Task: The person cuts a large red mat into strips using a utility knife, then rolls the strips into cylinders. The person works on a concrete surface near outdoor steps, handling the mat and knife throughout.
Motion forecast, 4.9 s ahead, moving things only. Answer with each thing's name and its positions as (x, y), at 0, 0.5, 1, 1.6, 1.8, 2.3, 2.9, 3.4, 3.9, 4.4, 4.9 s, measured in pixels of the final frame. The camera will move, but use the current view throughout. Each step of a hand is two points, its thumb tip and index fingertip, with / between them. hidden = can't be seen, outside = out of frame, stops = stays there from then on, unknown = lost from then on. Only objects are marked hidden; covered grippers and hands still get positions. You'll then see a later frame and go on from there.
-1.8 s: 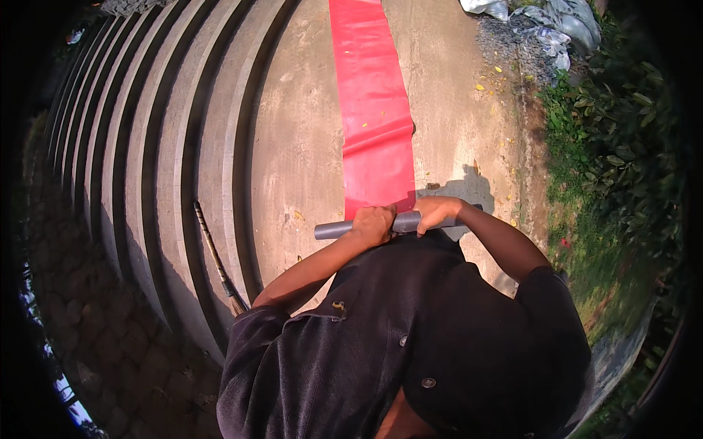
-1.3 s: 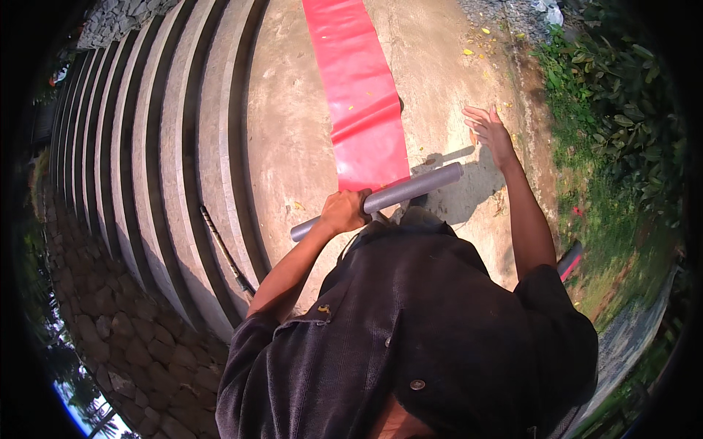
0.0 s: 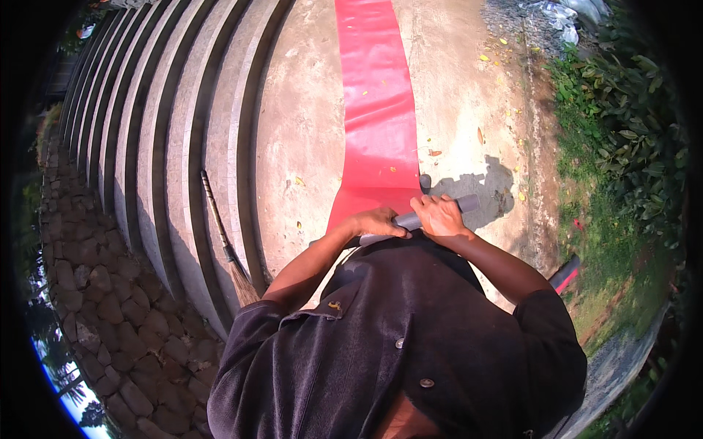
red mat strip with grey underside: (380, 143) (357, 203) (342, 182) (318, 155) (321, 149) (326, 130) (350, 67) (341, 60) (330, 35) (333, 50) (334, 62)
left hand: (405, 237)/(395, 225) (381, 295)/(373, 284) (368, 278)/(371, 264) (353, 258)/(356, 246) (357, 255)/(361, 238) (364, 238)/(366, 225) (368, 182)/(368, 177) (360, 158)/(368, 146) (346, 126)/(353, 111) (334, 124)/(341, 116) (332, 120)/(333, 107)
right hand: (421, 227)/(425, 212) (398, 286)/(399, 264) (402, 275)/(400, 258) (379, 265)/(383, 243) (386, 250)/(385, 229) (386, 248)/(386, 234) (389, 180)/(387, 159) (391, 146)/(388, 127) (378, 128)/(382, 116) (362, 132)/(367, 126) (350, 114)/(347, 97)

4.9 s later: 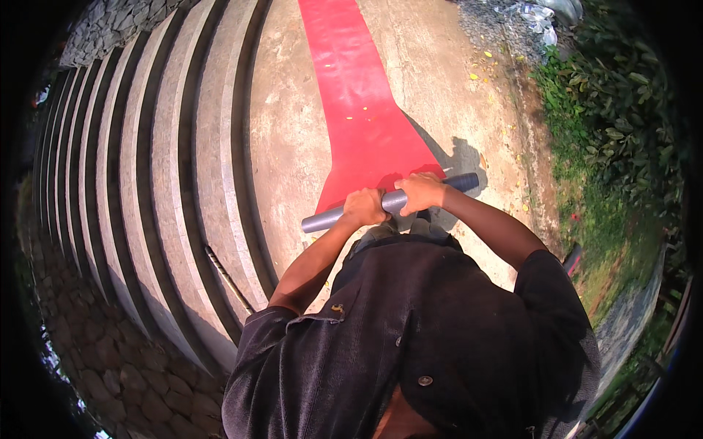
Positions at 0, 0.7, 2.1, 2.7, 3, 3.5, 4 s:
red mat strip with grey underside: (370, 143) (356, 108) (352, 40) (360, 37) (358, 36) (359, 41) (362, 41)
left hand: (387, 218)/(380, 198) (375, 181)/(371, 157) (359, 102)/(355, 87) (347, 89)/(346, 76) (357, 96)/(356, 83) (376, 108)/(371, 98) (384, 104)/(365, 101)
right hand: (404, 209)/(395, 186) (399, 180)/(404, 171) (377, 71)/(380, 75) (437, 27)/(413, 38) (392, 52)/(397, 52) (406, 102)/(396, 98) (399, 98)/(389, 96)

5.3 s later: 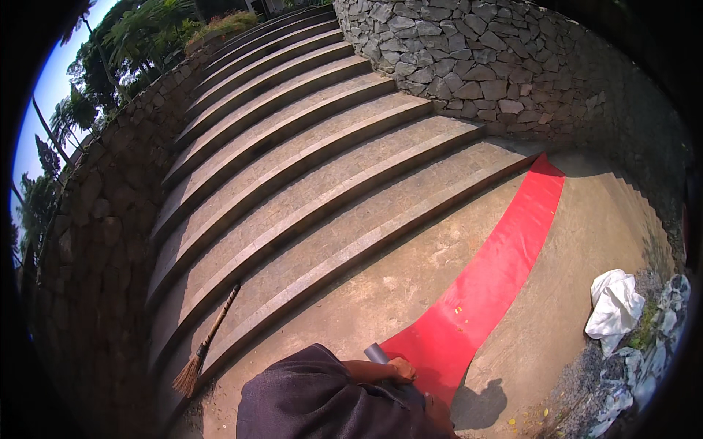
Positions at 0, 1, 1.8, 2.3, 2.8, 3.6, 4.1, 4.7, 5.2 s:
red mat strip with grey underside: (470, 307) (390, 393) (381, 397) (405, 381) (543, 180) stops
left hand: (418, 378)/(409, 376) (377, 400)/(368, 399) (357, 411)/(361, 399) (391, 375)/(391, 362) (274, 431)/(272, 433) (412, 248)/(412, 253) (401, 265)/(395, 272) (541, 181)/(535, 186) (535, 162)/(533, 167)
right hand: (429, 394)/(428, 397) (383, 409)/(384, 414) (384, 408)/(388, 409) (381, 396)/(390, 387) (431, 417)/(442, 413) (511, 350)/(507, 355) (554, 256)/(553, 263) (583, 222)/(582, 227) (582, 176)/(581, 179)

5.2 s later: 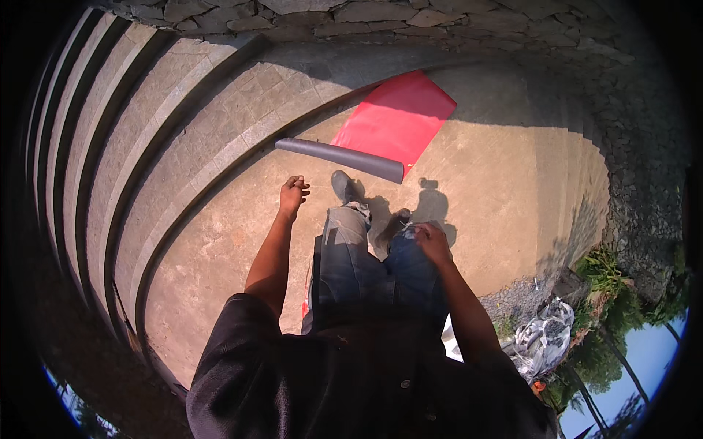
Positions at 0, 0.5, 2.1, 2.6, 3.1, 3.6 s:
red mat strip with grey underside: (382, 137) (367, 155) (496, 173) (586, 145) (620, 127) (635, 143)
left hand: (301, 179)/(303, 179) (270, 134)/(255, 145) (429, 125)/(403, 131) (589, 97)/(573, 107) (634, 128)/(623, 118) (639, 127)/(640, 136)
right hand: (418, 231)/(418, 227) (411, 164)/(410, 173) (503, 197)/(496, 168) (607, 130)/(584, 123) (626, 132)/(623, 143) (650, 148)/(638, 140)

